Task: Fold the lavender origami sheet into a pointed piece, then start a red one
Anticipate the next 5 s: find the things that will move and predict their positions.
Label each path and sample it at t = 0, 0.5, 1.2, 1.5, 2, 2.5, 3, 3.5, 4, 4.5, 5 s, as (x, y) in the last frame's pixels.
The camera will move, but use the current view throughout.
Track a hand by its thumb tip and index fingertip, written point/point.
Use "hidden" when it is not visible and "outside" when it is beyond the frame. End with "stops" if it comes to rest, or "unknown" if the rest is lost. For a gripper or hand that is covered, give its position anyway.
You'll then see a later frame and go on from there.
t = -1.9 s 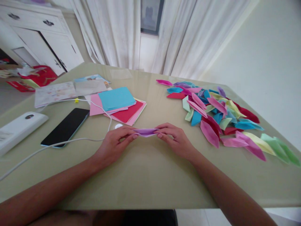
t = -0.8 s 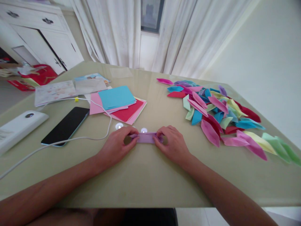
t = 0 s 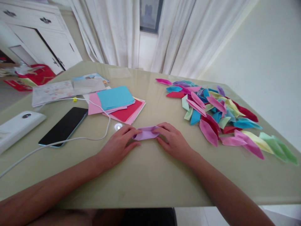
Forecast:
lavender origami paper: (146, 133) (146, 133) (145, 140) (144, 140) (147, 136) (147, 136) (148, 133) (148, 135) (146, 131) (145, 128) (146, 131)
left hand: (139, 140)/(142, 132) (138, 139)/(140, 135) (137, 140)/(134, 142) (136, 139)/(133, 140) (138, 141)/(138, 141) (136, 139)/(136, 142) (136, 138)/(138, 137) (133, 133)/(137, 132) (133, 131)/(136, 129) (131, 130)/(137, 125) (131, 130)/(139, 127)
right hand: (157, 137)/(152, 134) (158, 135)/(155, 133) (157, 132)/(157, 139) (155, 137)/(155, 141) (153, 144)/(154, 143) (155, 142)/(156, 141) (156, 137)/(156, 136) (161, 129)/(160, 132) (160, 129)/(160, 131) (163, 130)/(154, 129) (165, 134)/(159, 133)

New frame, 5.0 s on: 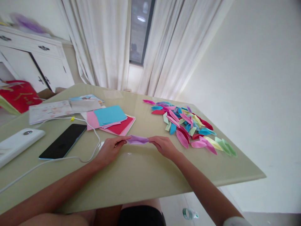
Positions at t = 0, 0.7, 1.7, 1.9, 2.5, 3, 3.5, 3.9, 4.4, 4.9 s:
lavender origami paper: (137, 141) (136, 146) (159, 108) stops
red origami sheet: (118, 125) (118, 125) (118, 125) (118, 125) (121, 127) (142, 136) (138, 138) (138, 141) (142, 153) (135, 173)
left hand: (126, 140)/(131, 138) (131, 147)/(134, 149) (126, 140)/(129, 133) (122, 138)/(125, 133) (114, 131)/(115, 129) (126, 145)/(130, 140) (128, 145)/(129, 145) (131, 144)/(126, 131) (136, 158)/(136, 162) (139, 149)/(141, 153)
right hand: (151, 141)/(147, 141) (140, 147)/(139, 149) (160, 106)/(161, 105) (153, 115)/(152, 118) (138, 142)/(137, 135) (152, 141)/(147, 136) (150, 144)/(146, 140) (152, 139)/(152, 143) (151, 140)/(154, 142) (143, 149)/(144, 151)

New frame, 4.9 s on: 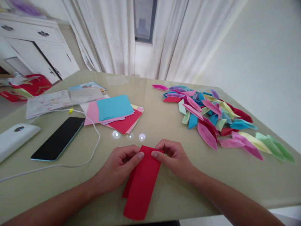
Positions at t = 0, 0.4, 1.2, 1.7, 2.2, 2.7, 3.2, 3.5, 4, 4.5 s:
red origami sheet: (142, 181) (144, 185) (145, 184) (147, 181) (143, 179) (141, 193) (148, 144) (150, 147) (159, 147) (158, 146)
left hand: (146, 153)/(149, 157) (146, 154)/(147, 163) (145, 155)/(150, 161) (141, 149)/(144, 154) (137, 149)/(140, 153) (150, 165)/(149, 166) (133, 138)/(129, 140) (134, 138)/(132, 141) (143, 161)/(142, 133) (142, 161)/(142, 136)
right hand: (152, 153)/(154, 154) (153, 156)/(156, 159) (152, 156)/(157, 158) (156, 147)/(160, 158) (154, 151)/(153, 160) (144, 174)/(154, 183) (163, 138)/(163, 146) (167, 134)/(170, 142) (169, 131)/(173, 138) (171, 131)/(173, 137)

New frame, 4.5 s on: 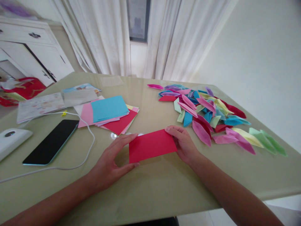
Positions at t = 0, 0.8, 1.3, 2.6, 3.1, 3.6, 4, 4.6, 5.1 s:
red origami sheet: (152, 146) (148, 151) (148, 149) (135, 150) (141, 147) stops
left hand: (137, 161)/(136, 135) (138, 165)/(141, 142) (132, 157)/(140, 141) (126, 141)/(126, 132) (137, 167)/(138, 161) (134, 156)/(139, 150) (135, 160)/(138, 158) (134, 160)/(136, 160) (131, 162)/(137, 159)
right hand: (164, 129)/(167, 135) (160, 133)/(163, 139) (159, 134)/(162, 141) (151, 156)/(147, 156) (152, 157)/(152, 160) (151, 154)/(155, 156) (155, 150)/(158, 152) (157, 148)/(162, 151) (157, 148)/(160, 151)

